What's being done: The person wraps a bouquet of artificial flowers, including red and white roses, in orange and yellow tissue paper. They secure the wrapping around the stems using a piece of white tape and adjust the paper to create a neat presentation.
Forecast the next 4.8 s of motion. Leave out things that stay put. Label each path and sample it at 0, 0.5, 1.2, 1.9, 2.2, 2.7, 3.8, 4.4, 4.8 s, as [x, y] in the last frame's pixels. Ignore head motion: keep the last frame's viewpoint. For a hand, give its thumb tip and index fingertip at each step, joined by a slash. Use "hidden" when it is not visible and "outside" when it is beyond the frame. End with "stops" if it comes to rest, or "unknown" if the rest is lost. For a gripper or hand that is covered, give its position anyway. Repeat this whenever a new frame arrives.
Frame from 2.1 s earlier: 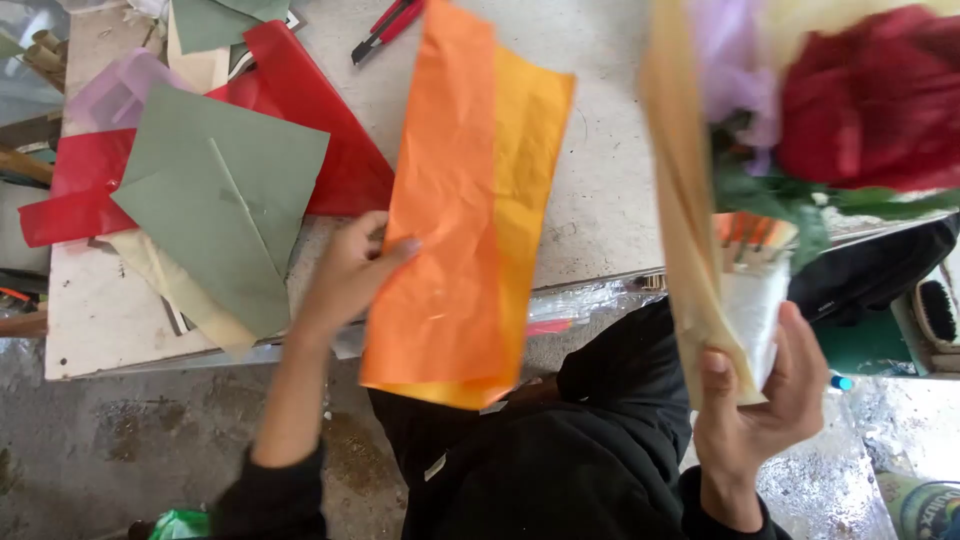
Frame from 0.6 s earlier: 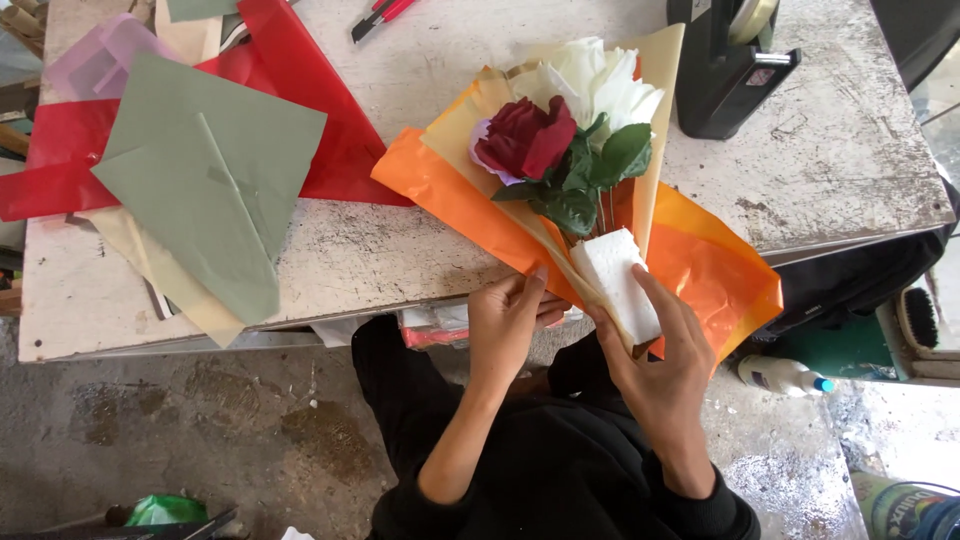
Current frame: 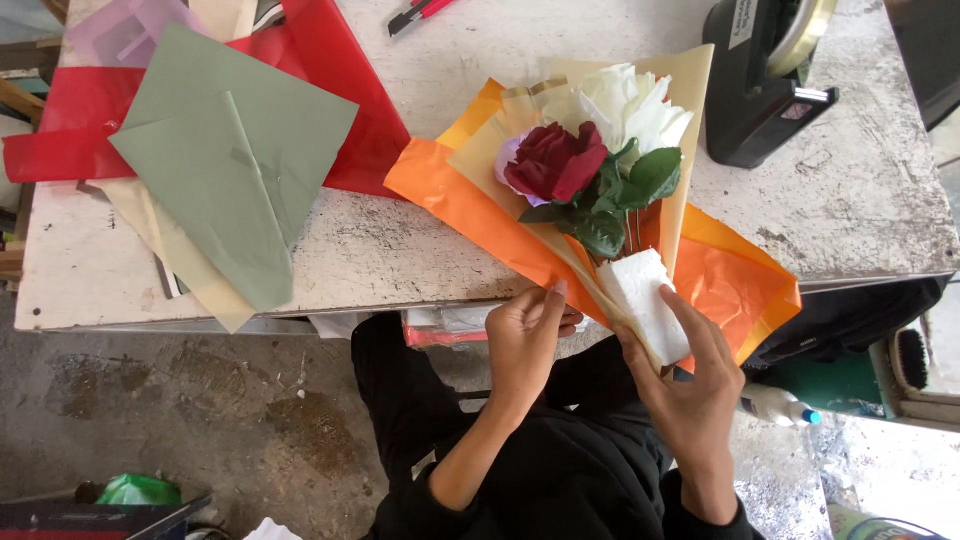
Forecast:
artificial rose bouquet with foam base and cream wrap: [600, 195] [591, 177] stops
left hand: [564, 286]/[574, 312] [557, 282]/[564, 310] [562, 283]/[570, 307] [563, 285]/[569, 283] [564, 286]/[571, 284] [572, 297]/[593, 282] [594, 308]/[600, 294] [583, 303]/[603, 295] [606, 311]/[610, 314]
right hand: [625, 337]/[668, 290] [623, 317]/[664, 265] [621, 312]/[664, 268] [619, 313]/[664, 266] [620, 309]/[664, 262] [617, 310]/[661, 261] [628, 309]/[664, 265] stops

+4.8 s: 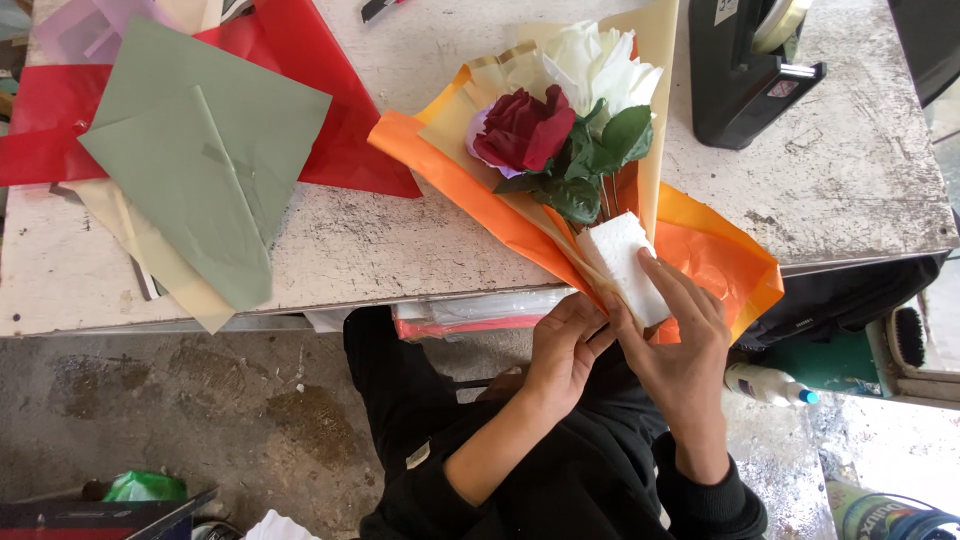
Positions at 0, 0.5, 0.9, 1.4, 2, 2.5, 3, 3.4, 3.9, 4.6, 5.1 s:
orange and yellow wrapping paper: [574, 220] [577, 221] [579, 227] [583, 227] [586, 229] [589, 226] [587, 227] [589, 227] [592, 223] stops
left hand: [591, 300]/[595, 303] [582, 293]/[600, 291] [586, 298]/[606, 300] [587, 296]/[615, 293] [583, 302]/[618, 295] [595, 287]/[631, 285] [593, 290]/[621, 290] [599, 289]/[624, 280] [582, 315]/[641, 308] [611, 253]/[606, 288] [605, 255]/[597, 291]
right hand: [611, 300]/[644, 255] [612, 304]/[643, 257] [609, 313]/[643, 266] [618, 311]/[645, 269] [622, 307]/[641, 271] [613, 319]/[647, 271] [611, 308]/[648, 267] [613, 303]/[647, 267] [615, 312]/[647, 269] [617, 312]/[650, 265] [717, 286]/[773, 262]

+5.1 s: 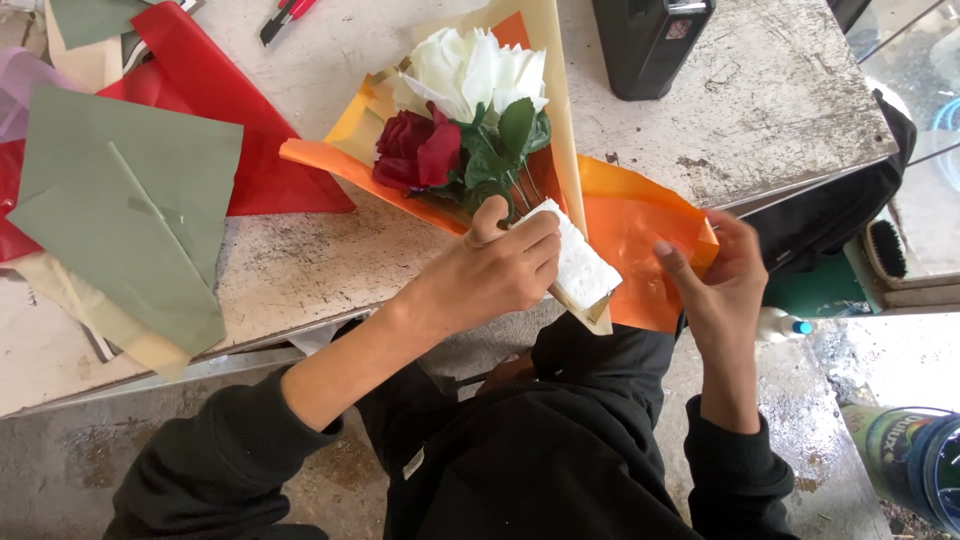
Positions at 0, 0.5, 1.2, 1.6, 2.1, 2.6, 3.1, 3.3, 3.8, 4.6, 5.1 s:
right hand: [644, 245]/[697, 210] [632, 240]/[645, 222] [641, 261]/[605, 249] [643, 309]/[604, 265] [623, 261]/[631, 197] [606, 248]/[608, 222] [598, 246]/[599, 234] [610, 254]/[610, 222] [619, 273]/[631, 236] [621, 263]/[621, 237] [620, 268]/[619, 243]

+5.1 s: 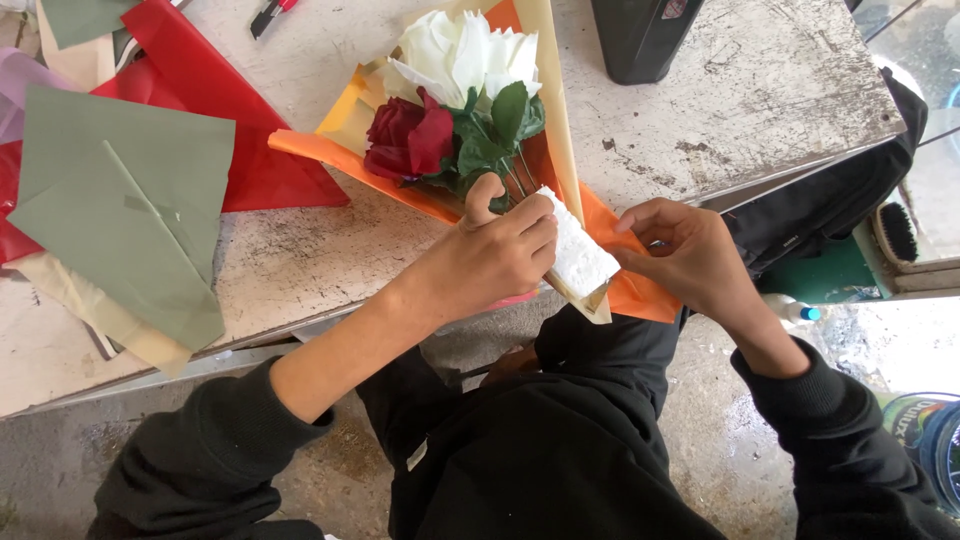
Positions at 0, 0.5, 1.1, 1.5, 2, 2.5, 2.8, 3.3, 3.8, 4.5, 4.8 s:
left hand: [535, 222]/[531, 256] [537, 225]/[532, 255] [534, 223]/[531, 255] [530, 221]/[530, 253] [524, 228]/[522, 263] [531, 226]/[525, 259] [534, 226]/[526, 259] [526, 222]/[524, 262] [522, 226]/[523, 265] [507, 238]/[519, 270] [525, 220]/[562, 215]
right hand: [618, 257]/[617, 231] [615, 245]/[620, 211] [600, 242]/[602, 220] [598, 243]/[606, 230] [596, 248]/[593, 228] [590, 249]/[576, 226] [592, 248]/[579, 222] [599, 246]/[595, 231] [541, 309]/[582, 238] [549, 285]/[590, 239] [544, 277]/[595, 238]

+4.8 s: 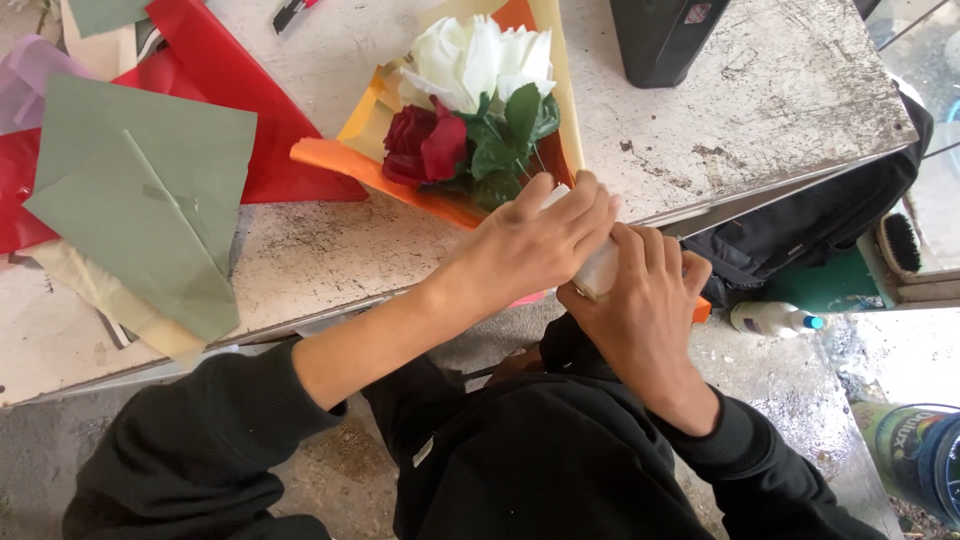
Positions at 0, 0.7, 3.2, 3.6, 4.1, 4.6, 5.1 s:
artificial rose bouquet with foam base and cream wrap: [495, 145] [500, 143] [541, 110] [540, 108] [535, 106] [532, 102] [523, 86]
orange and yellow wrapping paper: [510, 197] [520, 186] [568, 137] [566, 135] [563, 134] [560, 132] [559, 127]
strip of clear adhesive tape: hidden hidden hidden [758, 121] [683, 189] [670, 191] [668, 190]
left hand: [546, 216]/[584, 211] [580, 234]/[606, 186] [643, 143]/[635, 111] [665, 147]/[642, 104] [654, 146]/[637, 107] [639, 145]/[634, 108] [657, 162]/[635, 100]
right hand: [560, 273]/[613, 236] [597, 254]/[638, 205] outside/[770, 22] [769, 197]/[755, 200] [690, 226]/[682, 229] [674, 227]/[668, 228] [665, 220]/[658, 223]

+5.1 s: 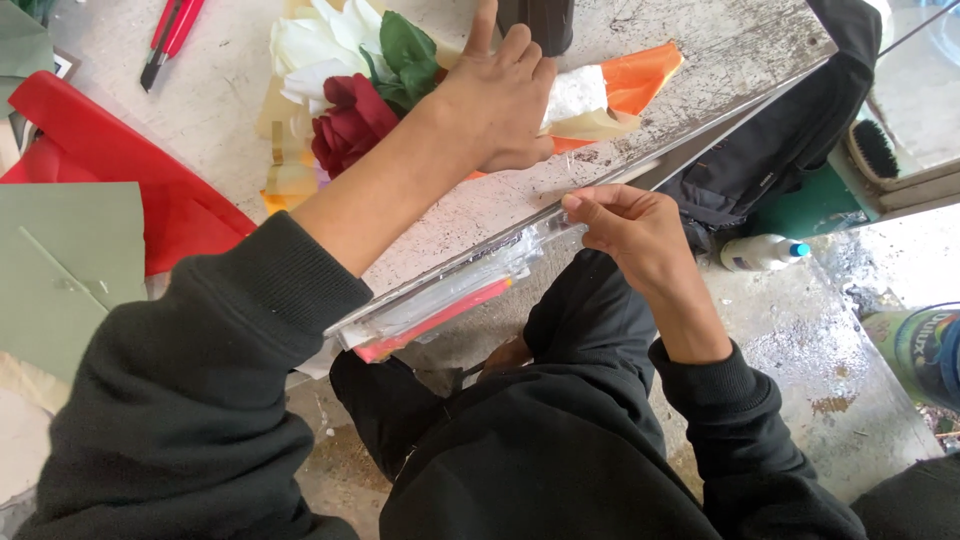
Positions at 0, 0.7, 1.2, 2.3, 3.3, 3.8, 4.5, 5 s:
artificial rose bouquet with foam base and cream wrap: [402, 90] [385, 92] [383, 93] [395, 111] [404, 142] [404, 147] stops
orange and yellow wrapping paper: [453, 123] [460, 159] [465, 157] [449, 157] stops
strip of clear adhesive tape: [569, 168] [564, 153] [561, 145] hidden hidden hidden [552, 64] [551, 61]
left hand: [561, 137]/[525, 76] [558, 142]/[509, 105] [559, 133]/[508, 113] [554, 144]/[511, 116] [561, 166]/[531, 101] [553, 167]/[525, 122] stops
right hand: [571, 201]/[568, 204] [575, 182]/[574, 186] [571, 168]/[575, 176] [722, 66]/[720, 99] outside/[546, 8] outside outside outside

